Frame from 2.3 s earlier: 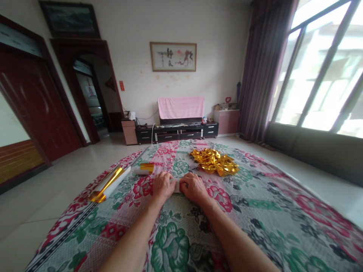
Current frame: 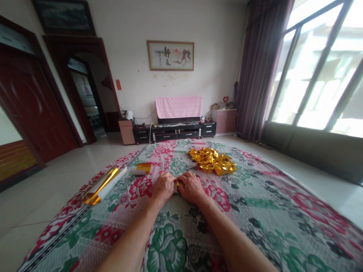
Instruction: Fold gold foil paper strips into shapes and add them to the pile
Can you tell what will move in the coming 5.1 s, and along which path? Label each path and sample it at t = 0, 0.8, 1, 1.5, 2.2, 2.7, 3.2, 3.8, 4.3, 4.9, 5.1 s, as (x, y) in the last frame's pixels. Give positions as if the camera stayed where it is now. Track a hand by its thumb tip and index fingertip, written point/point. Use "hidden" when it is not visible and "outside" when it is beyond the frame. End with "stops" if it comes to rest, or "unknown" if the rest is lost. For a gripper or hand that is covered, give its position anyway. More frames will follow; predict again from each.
left hand: (174, 180)/(177, 183) (174, 180)/(177, 184) (174, 181)/(176, 185) (173, 181)/(178, 183) (174, 181)/(176, 185) (173, 183)/(176, 186) (167, 182)/(176, 180) (162, 183)/(172, 184) (164, 185)/(175, 184) stops

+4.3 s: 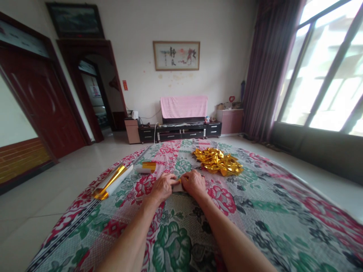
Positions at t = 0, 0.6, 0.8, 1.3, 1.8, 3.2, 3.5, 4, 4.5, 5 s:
left hand: (169, 184)/(180, 184) (169, 185)/(180, 183) (169, 184)/(179, 183) (174, 191)/(179, 183) (170, 187)/(179, 184) (179, 185)/(182, 186) stops
right hand: (183, 177)/(183, 178) (185, 177)/(184, 178) (183, 180)/(182, 179) (183, 181)/(182, 179) (183, 181)/(182, 180) (181, 187)/(181, 180) (182, 188)/(183, 183) stops

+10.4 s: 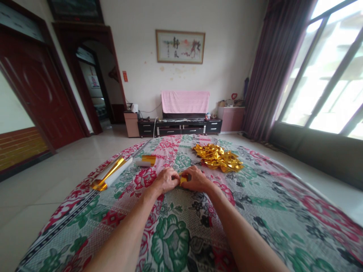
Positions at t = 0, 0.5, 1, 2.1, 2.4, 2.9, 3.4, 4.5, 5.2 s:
left hand: (177, 180)/(179, 182) (177, 180)/(179, 182) (176, 180)/(179, 181) (174, 179)/(177, 178) (171, 177)/(176, 177) (169, 174)/(176, 173) (176, 178)/(181, 179) (179, 178)/(183, 180) (185, 186)/(185, 180)
right hand: (182, 184)/(182, 176) (182, 183)/(182, 176) (180, 182)/(182, 177) (181, 184)/(182, 176) (181, 184)/(182, 176) (180, 183)/(182, 177) (182, 183)/(182, 175) (186, 178)/(186, 177) (186, 177)/(185, 177)

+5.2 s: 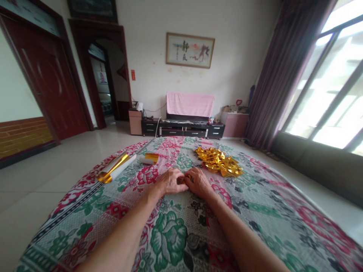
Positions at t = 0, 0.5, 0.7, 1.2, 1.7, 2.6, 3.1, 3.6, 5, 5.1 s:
left hand: (185, 186)/(185, 180) (182, 183)/(186, 171) (180, 180)/(184, 171) (179, 177)/(186, 172) (182, 171)/(184, 176) (182, 174)/(184, 176) (181, 176)/(183, 179) (180, 176)/(182, 180) (181, 179)/(183, 180) (181, 179)/(183, 180)

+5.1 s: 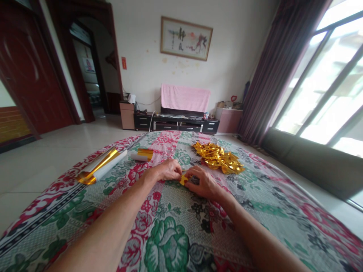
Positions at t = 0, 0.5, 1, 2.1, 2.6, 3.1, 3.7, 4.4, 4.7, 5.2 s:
right hand: (186, 183)/(184, 180) (186, 184)/(182, 188) (186, 181)/(184, 184) (184, 176)/(184, 179) (184, 176)/(183, 179) (184, 176)/(184, 179) (185, 176)/(184, 179) (186, 178)/(183, 182) (183, 176)/(183, 179) (186, 178)/(186, 179)

